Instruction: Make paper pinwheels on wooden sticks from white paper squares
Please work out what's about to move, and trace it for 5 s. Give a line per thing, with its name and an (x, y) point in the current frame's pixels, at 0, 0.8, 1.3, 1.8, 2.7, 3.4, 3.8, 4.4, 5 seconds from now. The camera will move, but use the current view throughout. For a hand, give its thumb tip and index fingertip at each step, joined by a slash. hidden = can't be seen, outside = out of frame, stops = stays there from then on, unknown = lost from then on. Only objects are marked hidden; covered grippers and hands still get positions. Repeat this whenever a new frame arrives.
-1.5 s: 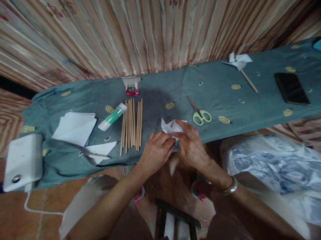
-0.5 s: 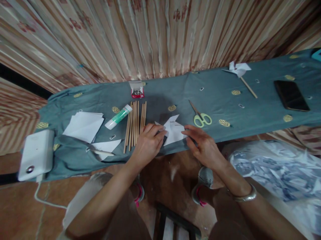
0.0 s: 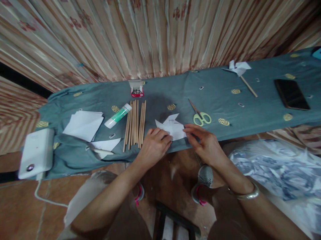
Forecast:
left hand: (172, 142)/(172, 139) (169, 146)/(169, 146) (172, 150)/(176, 145) (172, 149)/(176, 146) (172, 148)/(174, 145) (173, 147)/(174, 145) (172, 147)/(174, 145) (173, 146)/(174, 143) (173, 145)/(174, 140)
right hand: (189, 135)/(182, 132) (182, 141)/(180, 141) (180, 138)/(178, 140) (179, 137)/(177, 139) (178, 137)/(176, 138) (177, 136)/(175, 136) (177, 136)/(173, 135) (177, 141)/(170, 136) (181, 142)/(172, 135)

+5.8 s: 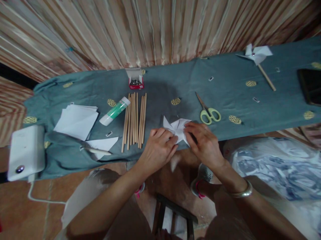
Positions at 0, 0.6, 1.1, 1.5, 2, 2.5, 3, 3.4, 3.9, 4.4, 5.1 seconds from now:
white paper pinwheel without a stick: (176, 130) (177, 130) (177, 129) (177, 129) (178, 129) (182, 129) (183, 128) (183, 126) (196, 139) (195, 141) (191, 134)
left hand: (177, 145)/(177, 141) (178, 145)/(178, 140) (178, 144)/(178, 139) (179, 145)/(180, 139) (179, 144)/(183, 129) (174, 135)/(184, 120) (175, 132)/(184, 117) (175, 129)/(184, 110) (188, 142)/(214, 126) (187, 144)/(211, 129) (195, 147)/(183, 110)
right hand: (187, 133)/(181, 131) (186, 136)/(180, 132) (186, 136)/(180, 133) (186, 135)/(181, 133) (186, 136)/(182, 125) (194, 127)/(190, 118) (191, 128)/(189, 121) (188, 124)/(192, 115) (195, 133)/(196, 130) (191, 137)/(193, 131) (198, 133)/(199, 116)

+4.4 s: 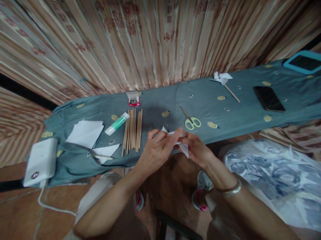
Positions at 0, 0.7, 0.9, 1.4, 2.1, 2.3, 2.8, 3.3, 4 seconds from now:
white paper pinwheel without a stick: (177, 140) (175, 136) (174, 138) (167, 142) (168, 138) (169, 139) (169, 139) (168, 138) (171, 141)
left hand: (172, 143)/(182, 128) (175, 142)/(165, 118) (170, 137)/(168, 130) (169, 141)/(166, 140) (172, 139)/(170, 138) (173, 140)/(170, 139) (172, 141)/(170, 140) (171, 139)/(169, 139) (173, 143)/(171, 141)
right hand: (175, 138)/(177, 134) (177, 133)/(180, 123) (175, 136)/(180, 120) (169, 144)/(176, 121) (177, 143)/(174, 144) (176, 142)/(174, 144) (175, 142)/(174, 145) (176, 143)/(175, 145) (180, 136)/(177, 137)

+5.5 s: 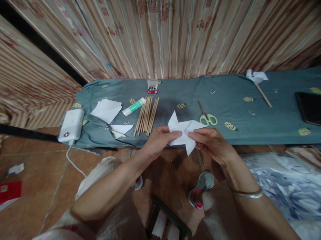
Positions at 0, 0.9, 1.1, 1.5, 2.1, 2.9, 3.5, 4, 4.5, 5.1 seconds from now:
right hand: (188, 135)/(188, 140) (185, 137)/(185, 140) (185, 138)/(185, 138) (185, 136)/(187, 142) (183, 135)/(186, 141) (184, 135)/(184, 140) (184, 137)/(181, 134) (188, 135)/(185, 136) (187, 136)/(183, 132) (185, 138)/(182, 133)

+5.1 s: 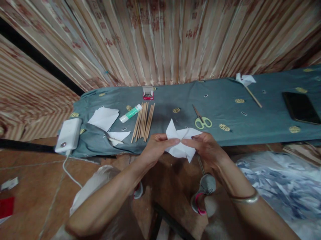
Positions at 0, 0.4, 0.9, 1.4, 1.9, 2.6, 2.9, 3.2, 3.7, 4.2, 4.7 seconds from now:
white paper pinwheel without a stick: (181, 141) (180, 138) (181, 138) (182, 139) (181, 140) (180, 138) (176, 128) (176, 125) (179, 126) (181, 129) (181, 131)
left hand: (183, 140)/(180, 141) (181, 138)/(179, 138) (182, 138)/(179, 138) (183, 139)/(180, 140) (184, 140)/(180, 141) (183, 139)/(179, 138) (177, 128)/(175, 128) (179, 127)/(177, 126) (183, 128)/(180, 127) (184, 131)/(182, 130) (185, 134)/(182, 134)
right hand: (180, 142)/(178, 137) (187, 136)/(188, 146) (185, 137)/(185, 144) (183, 139)/(185, 143) (182, 139)/(184, 143) (180, 140)/(184, 144) (194, 135)/(193, 128) (185, 141)/(182, 139) (188, 135)/(184, 136) (188, 135)/(186, 137) (187, 135)/(186, 139)

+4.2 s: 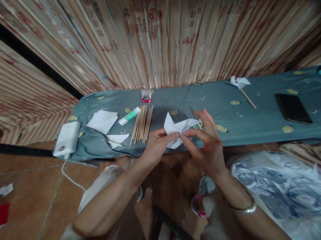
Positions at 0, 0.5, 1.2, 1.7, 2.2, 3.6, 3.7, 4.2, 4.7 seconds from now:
white paper pinwheel without a stick: (179, 131) (179, 133) (178, 135) (178, 132) (179, 134) (184, 135) (183, 135) (178, 139) (177, 136)
left hand: (182, 133)/(179, 132) (182, 136)/(179, 136) (182, 137)/(180, 136) (181, 135)/(179, 134) (180, 136)/(178, 134) (170, 133)/(173, 132) (176, 136)/(178, 134) (182, 142)/(178, 138) (179, 140)/(176, 137)
right hand: (185, 137)/(184, 139) (185, 137)/(184, 141) (183, 136)/(183, 140) (182, 137)/(182, 140) (187, 136)/(192, 121) (187, 135)/(185, 127) (184, 136)/(184, 127) (178, 140)/(179, 132) (177, 137)/(179, 131)

